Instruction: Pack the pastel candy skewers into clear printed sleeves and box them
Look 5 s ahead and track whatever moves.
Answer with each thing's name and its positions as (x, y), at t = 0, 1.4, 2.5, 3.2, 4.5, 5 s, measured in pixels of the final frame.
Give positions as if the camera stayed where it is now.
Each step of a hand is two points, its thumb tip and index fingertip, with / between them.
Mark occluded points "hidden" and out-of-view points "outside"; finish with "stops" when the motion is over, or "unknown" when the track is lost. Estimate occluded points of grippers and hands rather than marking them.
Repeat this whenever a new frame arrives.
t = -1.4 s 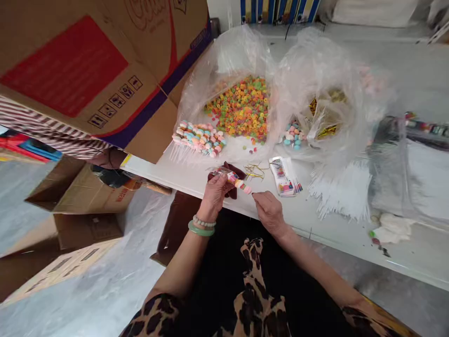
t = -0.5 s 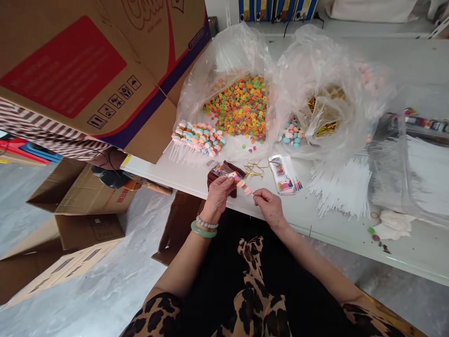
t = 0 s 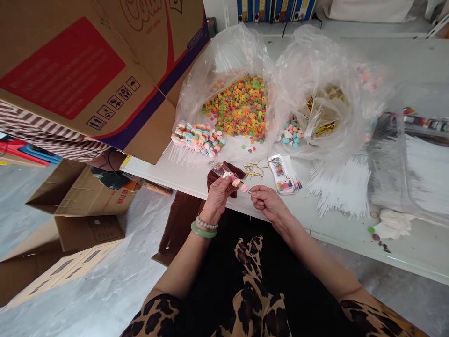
left hand: (231, 176)/(234, 177) (227, 176)/(230, 176) (231, 179)/(237, 183) (233, 181)/(231, 181) (226, 179)/(226, 182) (235, 184)/(235, 184)

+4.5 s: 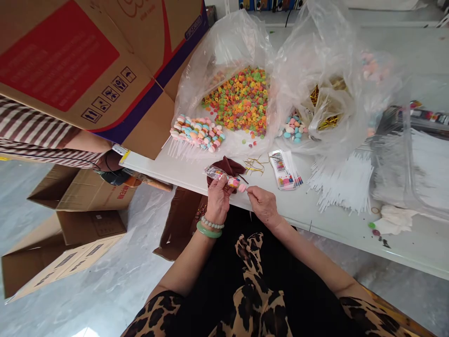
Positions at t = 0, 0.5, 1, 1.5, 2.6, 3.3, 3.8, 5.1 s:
clear printed sleeve: (220, 175) (227, 175) (227, 175) (229, 176) (238, 176) (236, 179) (237, 180) (231, 182)
left hand: (226, 175)/(225, 177) (235, 179)/(235, 179) (239, 180)/(239, 180) (232, 174)/(232, 175) (246, 190)/(248, 189) (252, 192)/(251, 198) (248, 197)/(248, 202) (238, 195)/(238, 205)
right hand: (251, 192)/(245, 193) (248, 195)/(248, 193) (252, 190)/(247, 191) (246, 190)/(247, 194) (250, 189)/(251, 196) (253, 187)/(257, 197) (253, 195)/(252, 198) (237, 205)/(240, 214)

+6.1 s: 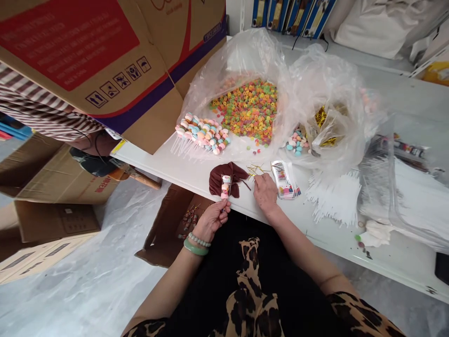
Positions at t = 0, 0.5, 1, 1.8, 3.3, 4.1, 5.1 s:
pastel candy skewer: (225, 188) (231, 186) (249, 183) (244, 184) (262, 224) (232, 214) hidden
clear printed sleeve: (225, 187) (231, 185) (249, 182) (244, 183) (263, 224) (231, 215) hidden
gold twist tie: (254, 173) (262, 172) (252, 192) (252, 191) (246, 221) (240, 201) hidden
left hand: (229, 198)/(229, 204) (232, 195)/(230, 203) (252, 192)/(250, 199) (249, 195)/(243, 198) (250, 224)/(245, 228) (237, 199)/(247, 215) (225, 207)/(222, 212)
right hand: (258, 180)/(254, 181) (268, 179)/(266, 181) (256, 196)/(253, 195) (258, 195)/(255, 198) (249, 225)/(247, 223) (238, 206)/(244, 214) (286, 185)/(290, 184)

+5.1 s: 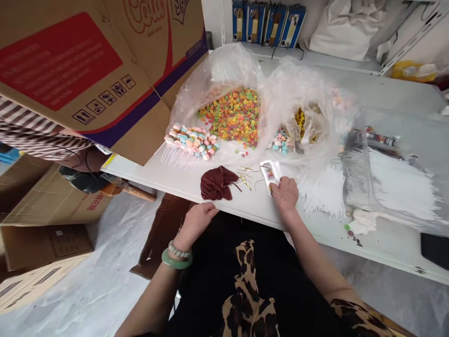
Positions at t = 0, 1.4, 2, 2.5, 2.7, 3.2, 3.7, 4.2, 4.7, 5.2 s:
clear printed sleeve: (269, 175) (226, 181) (185, 186) (177, 182) (182, 179) (200, 170) (202, 144) (217, 133) (228, 124) (221, 142)
pastel candy skewer: hidden hidden hidden (224, 161) (230, 164) (241, 172) (242, 154) (246, 156) (249, 155) (244, 168)
left hand: (217, 210)/(215, 216) (230, 186)/(231, 184) (195, 186)/(195, 189) (191, 184)/(191, 189) (196, 180)/(197, 183) (210, 173)/(207, 173) (213, 156)/(211, 153) (213, 135)/(213, 134) (223, 134)/(224, 134) (235, 151)/(234, 153)
right hand: (276, 184)/(279, 183) (281, 158)/(277, 161) (204, 166)/(202, 168) (233, 167)/(233, 165) (239, 171)/(243, 172) (255, 188)/(256, 190) (254, 166)/(252, 170) (254, 163)/(253, 169) (259, 164)/(258, 169) (257, 179)/(258, 184)

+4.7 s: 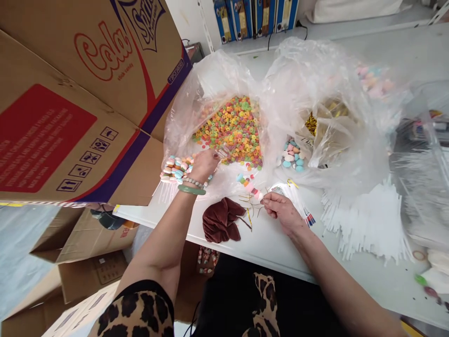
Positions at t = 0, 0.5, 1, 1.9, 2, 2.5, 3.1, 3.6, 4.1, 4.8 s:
clear printed sleeve: (220, 154) (196, 208) (183, 238) (176, 247) (179, 246) (207, 239) (207, 247) (228, 246) (228, 246) (219, 261)
pastel candy skewer: (251, 188) (246, 211) (242, 226) (233, 230) (236, 230) (241, 226) (245, 216) (261, 216) (256, 222) (258, 224)
left hand: (219, 162)/(220, 161) (228, 197)/(230, 192) (225, 215)/(226, 204) (217, 219)/(220, 208) (218, 221)/(222, 209) (231, 220)/(234, 210) (219, 213)/(228, 207) (224, 229)/(220, 217) (219, 232)/(222, 225) (221, 231)/(223, 236)
right hand: (264, 201)/(265, 206) (264, 226)/(267, 231) (261, 243)/(263, 249) (251, 249)/(255, 255) (253, 248)/(257, 255) (256, 240)/(260, 247) (250, 239)/(254, 239) (260, 236)/(265, 234) (258, 243)/(264, 240) (259, 247)/(266, 246)

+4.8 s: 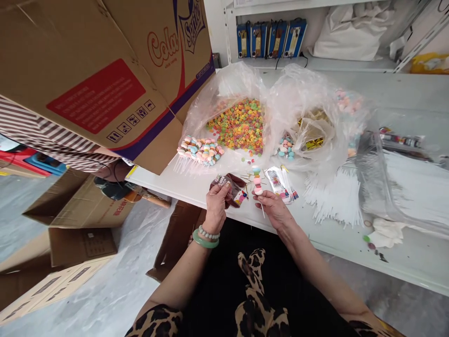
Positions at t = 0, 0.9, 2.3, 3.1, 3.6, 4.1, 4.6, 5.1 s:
pastel candy skewer: (257, 183) (252, 181) (254, 197) (255, 197) (253, 200) (266, 181) (259, 179) (260, 179)
left hand: (230, 184)/(229, 191) (239, 186)/(236, 193) (228, 182)/(228, 184) (230, 182)/(229, 185) (227, 182)/(226, 182) (229, 181)/(228, 181) (241, 187)/(237, 188) (238, 186)/(236, 189)
right hand: (256, 197)/(260, 199) (256, 197)/(258, 200) (271, 210)/(267, 214) (268, 210)/(269, 214) (267, 212)/(268, 216) (266, 200)/(267, 202) (261, 197)/(260, 197) (259, 198)/(260, 199)

